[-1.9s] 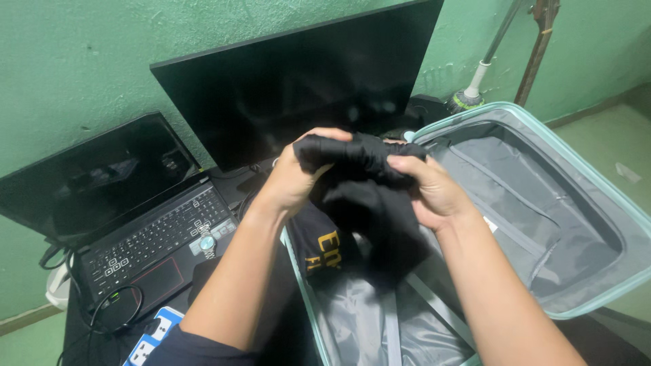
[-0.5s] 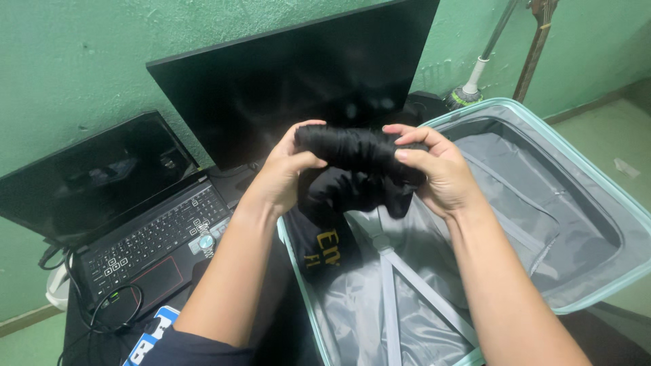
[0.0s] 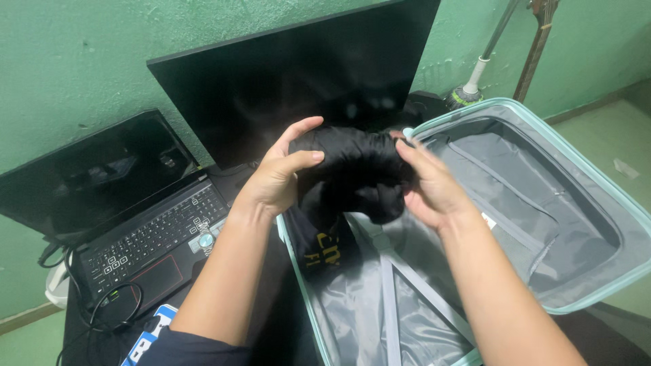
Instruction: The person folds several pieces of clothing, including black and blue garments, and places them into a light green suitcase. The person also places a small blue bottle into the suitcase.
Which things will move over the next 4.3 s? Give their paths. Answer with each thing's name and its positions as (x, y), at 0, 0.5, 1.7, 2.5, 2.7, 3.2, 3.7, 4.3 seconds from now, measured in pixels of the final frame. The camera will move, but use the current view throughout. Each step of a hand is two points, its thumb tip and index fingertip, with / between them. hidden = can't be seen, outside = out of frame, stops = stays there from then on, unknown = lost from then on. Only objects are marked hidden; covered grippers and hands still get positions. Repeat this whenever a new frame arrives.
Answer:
small black garment: (354, 168) (351, 158) (375, 182) (338, 185) (335, 180) (338, 192) (332, 180) (320, 202)
black trousers: (270, 300) (270, 300) (270, 300) (270, 300) (270, 300) (270, 300) (270, 300) (164, 303)
gray crossed suitcase straps: (382, 247) (382, 247) (382, 247) (362, 237) (367, 233) (371, 227) (361, 247) (361, 247)
left hand: (318, 161)/(318, 123) (325, 170)/(324, 141) (372, 159)/(365, 151) (308, 181)/(309, 179) (316, 185)/(319, 183) (326, 189)/(327, 186) (337, 218)/(320, 191) (181, 288)/(157, 282)
right hand: (400, 149)/(387, 133) (396, 175)/(405, 146) (371, 182)/(368, 173) (340, 190)/(341, 191) (329, 189)/(343, 181) (347, 186)/(342, 189) (326, 210)/(326, 193) (228, 279)/(227, 257)

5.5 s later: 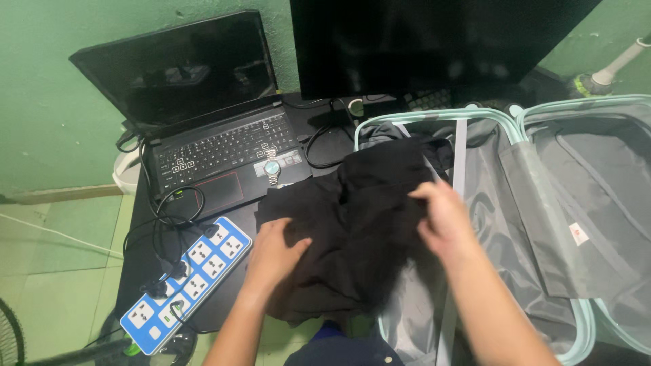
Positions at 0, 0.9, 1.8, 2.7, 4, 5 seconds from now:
black trousers: (346, 229) (468, 209) (584, 261) (634, 174) (623, 176) (622, 182)
left hand: (308, 239)/(286, 212) (380, 175)/(366, 180) (597, 145)/(605, 130) outside (530, 59)/(522, 42) (563, 78)/(567, 55)
right hand: (415, 192)/(410, 179) (593, 118)/(555, 108) (611, 165)/(608, 140) outside outside outside

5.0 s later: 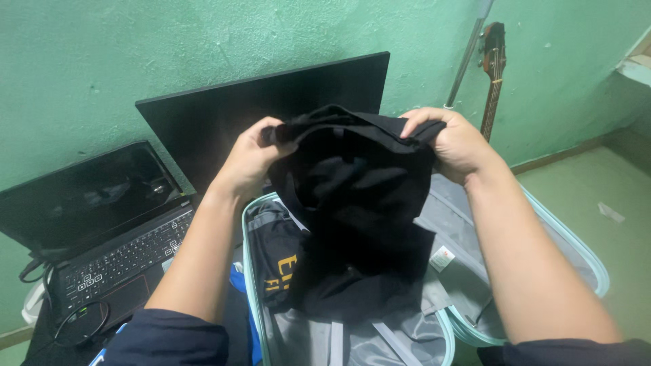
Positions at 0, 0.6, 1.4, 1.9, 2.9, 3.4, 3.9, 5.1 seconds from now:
black trousers: (361, 203) (371, 209) (380, 149) (368, 216) (369, 208) (363, 188) (352, 191) (354, 188)
left hand: (295, 146)/(292, 132) (349, 106)/(348, 98) (336, 67)/(339, 13) (315, 154)/(333, 145) (343, 159)/(353, 143) (316, 150)/(338, 148) (331, 174)/(328, 148) (331, 186)/(328, 159)
right hand: (407, 137)/(405, 132) (352, 79)/(347, 93) (385, 55)/(386, 34) (396, 137)/(367, 141) (407, 145)/(373, 148) (374, 147)/(377, 108) (382, 181)/(356, 174) (384, 177)/(383, 139)

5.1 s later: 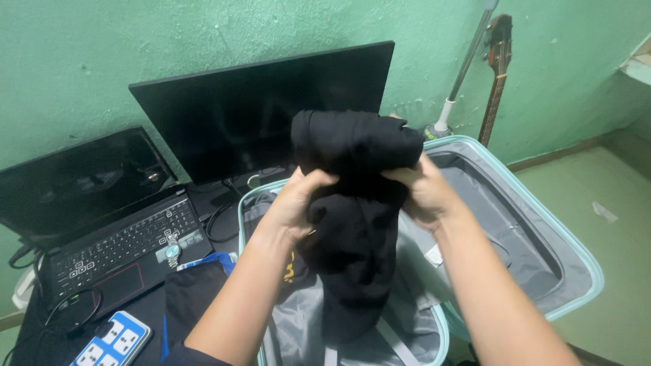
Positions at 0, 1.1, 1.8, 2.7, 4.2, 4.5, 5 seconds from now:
black trousers: (356, 183) (355, 184) (353, 178) (349, 222) (343, 188) (346, 189) (346, 204)
left hand: (333, 180)/(331, 152) (329, 187)/(332, 150) (319, 167)/(327, 156) (314, 204)/(322, 183) (339, 221)/(322, 195) (339, 237)/(323, 204) (240, 246)/(231, 233)
right hand: (388, 173)/(388, 132) (375, 182)/(379, 139) (382, 169)/(375, 153) (394, 193)/(361, 199) (341, 197)/(359, 183) (335, 213)/(337, 192) (250, 238)/(247, 224)

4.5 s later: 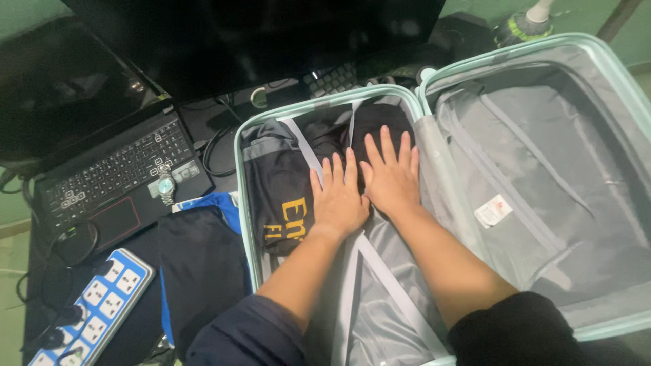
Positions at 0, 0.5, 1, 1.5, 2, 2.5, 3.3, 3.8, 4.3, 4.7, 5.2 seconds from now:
black trousers: (381, 132) (383, 152) stops
black garment with gray stripes: (201, 266) (201, 266) (185, 278) (190, 278) (180, 240) (234, 242) (222, 264) (214, 247) (209, 231) (244, 248) (282, 241)
left hand: (365, 199)/(347, 155) (235, 219)/(223, 201) (174, 257)/(142, 247) (171, 244)/(166, 245) (123, 227)/(119, 206) (194, 224)/(193, 208) (173, 226)/(210, 226) (146, 222)/(178, 214) (172, 223)/(208, 223) (204, 206)/(232, 201) (266, 232)/(276, 211)
right hand: (362, 168)/(368, 138) (243, 218)/(238, 198) (183, 308)/(182, 272) (183, 275)/(203, 240) (201, 221)/(212, 208) (235, 202)/(237, 193) (221, 269)/(246, 220) (248, 231)/(251, 228) (179, 301)/(189, 270) (231, 261)/(241, 233) (273, 258)/(280, 226)

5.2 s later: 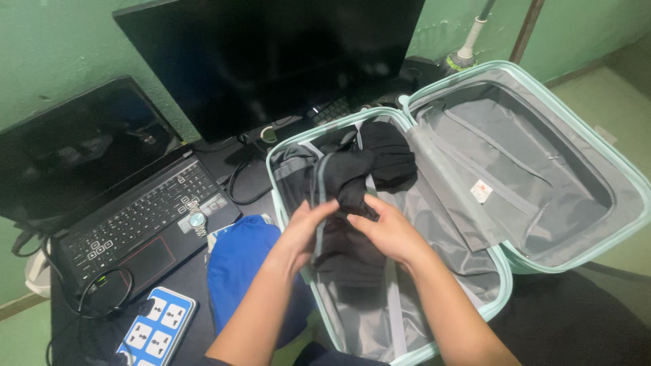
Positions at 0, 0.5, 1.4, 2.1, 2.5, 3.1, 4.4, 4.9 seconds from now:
black garment with gray stripes: (344, 216) (355, 220) (349, 218) (326, 206) (327, 162) (327, 135) (345, 136) (345, 143)
gray crossed suitcase straps: (391, 269) (391, 269) (391, 269) (391, 269) (391, 269) (385, 207) (386, 190) (388, 206)
left hand: (335, 205)/(333, 193) (341, 207)/(347, 201) (316, 205)/(330, 202) (306, 175)/(320, 187) (315, 167)/(315, 158) (329, 137)/(309, 132) (348, 150)/(314, 124) (344, 151)/(339, 143)
right hand: (349, 219)/(344, 199) (370, 205)/(361, 196) (361, 183)/(339, 199) (336, 194)/(339, 177) (332, 160)/(338, 147) (369, 154)/(371, 155) (364, 159)/(359, 152) (354, 179)/(360, 153)

